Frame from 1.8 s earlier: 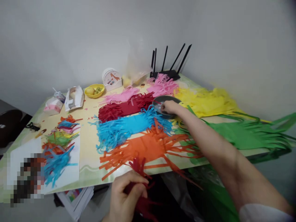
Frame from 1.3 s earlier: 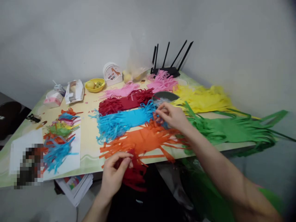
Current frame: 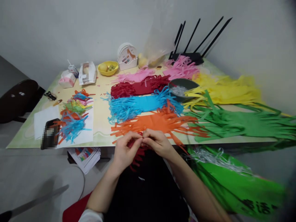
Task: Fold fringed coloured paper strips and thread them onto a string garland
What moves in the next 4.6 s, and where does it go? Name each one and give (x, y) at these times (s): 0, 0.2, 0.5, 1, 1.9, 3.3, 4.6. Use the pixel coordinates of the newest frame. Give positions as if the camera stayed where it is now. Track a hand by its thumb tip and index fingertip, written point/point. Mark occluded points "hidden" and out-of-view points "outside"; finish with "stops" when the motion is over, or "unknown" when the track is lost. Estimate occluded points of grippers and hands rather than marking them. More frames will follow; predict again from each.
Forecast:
dark red fringed paper strip: (138, 152) (141, 147) (138, 150) (140, 152) (141, 153) (140, 151) (50, 132)
left hand: (142, 138)/(143, 140) (142, 140)/(143, 140) (143, 140)/(144, 143) (142, 139)/(144, 141) (143, 141)/(143, 141) (143, 139)/(143, 137) (74, 128)/(76, 127)
right hand: (142, 139)/(144, 145) (142, 138)/(147, 145) (142, 140)/(146, 140) (144, 139)/(148, 140) (144, 141)/(143, 138) (145, 135)/(145, 137) (133, 138)/(130, 136)

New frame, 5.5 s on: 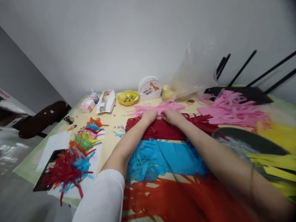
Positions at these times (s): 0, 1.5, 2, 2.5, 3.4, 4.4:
pink fringed paper strip: (159, 109) (133, 80) (131, 117) (139, 206) outside outside
left hand: (157, 118)/(156, 114) (113, 75)/(115, 76) (115, 129)/(118, 130) (112, 193)/(116, 191) outside outside
right hand: (163, 116)/(161, 115) (153, 103)/(153, 102) (139, 146)/(139, 121) outside/(224, 213) outside unknown

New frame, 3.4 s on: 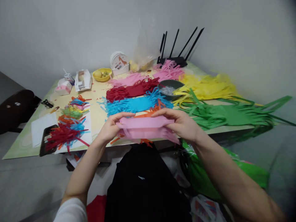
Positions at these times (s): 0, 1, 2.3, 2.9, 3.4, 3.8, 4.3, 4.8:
pink fringed paper strip: (146, 128) (149, 128) (143, 123) (141, 124) (142, 128) (141, 127) (141, 127) (144, 130)
left hand: (130, 123)/(133, 117) (140, 130)/(131, 134) (135, 124)/(129, 127) (127, 127)/(131, 131) (135, 128)/(134, 132) (134, 126)/(134, 128) (131, 127)/(133, 130) (138, 131)/(139, 130)
right hand: (163, 125)/(151, 118) (168, 130)/(151, 122) (152, 122)/(154, 123) (155, 123)/(156, 127) (152, 127)/(152, 128) (152, 126)/(150, 127) (155, 127)/(151, 130) (152, 129)/(150, 130)

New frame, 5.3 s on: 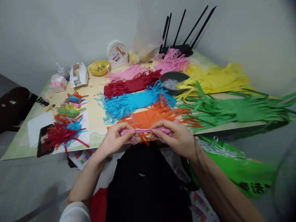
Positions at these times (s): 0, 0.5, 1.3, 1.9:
pink fringed paper strip: (143, 131) (141, 131) (141, 141) (135, 143)
left hand: (137, 131)/(136, 135) (131, 134)/(135, 136) (136, 139)/(139, 140) (130, 142)/(138, 139)
right hand: (151, 130)/(149, 131) (153, 133)/(147, 135) (154, 145)/(143, 144) (136, 147)/(136, 148)

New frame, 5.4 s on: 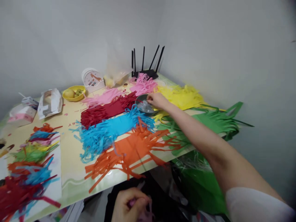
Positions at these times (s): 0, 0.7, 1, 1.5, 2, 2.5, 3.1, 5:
pink fringed paper strip: (141, 207) (130, 189) (132, 198) (130, 193) (134, 186) (133, 186) (128, 194) (30, 195)
left hand: (146, 198)/(149, 203) (126, 188)/(127, 190) (125, 196)/(128, 196) (124, 197)/(126, 196) (127, 195)/(126, 191) (125, 195)/(123, 190) (106, 218)/(108, 214) (76, 187)/(77, 182)
right hand: (147, 101)/(147, 101) (128, 192)/(127, 186) (126, 196)/(127, 193) (124, 199)/(125, 192) (124, 192)/(126, 187) (122, 193)/(123, 192) (109, 208)/(112, 206) (180, 106)/(180, 105)

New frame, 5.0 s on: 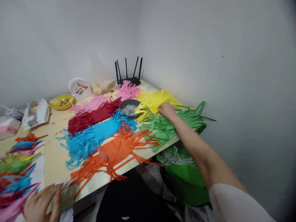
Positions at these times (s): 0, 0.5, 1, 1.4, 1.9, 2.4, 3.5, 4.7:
yellow fringed paper strip: (158, 102) (165, 95) (201, 52) (108, 144) (86, 200) (92, 181) (92, 171) (87, 180)
left hand: (60, 193)/(61, 188) (59, 197)/(62, 192) (53, 207)/(56, 202) (83, 188)/(75, 174) (78, 185)/(76, 187) (88, 186)/(87, 180) (72, 172)/(78, 170) (53, 208)/(76, 176)
right hand: (159, 109)/(159, 109) (175, 82)/(173, 82) (242, 7)/(229, 3) (90, 170)/(90, 172) (88, 205)/(94, 189) (93, 185)/(102, 178) (107, 153)/(105, 135) (116, 161)/(109, 169)

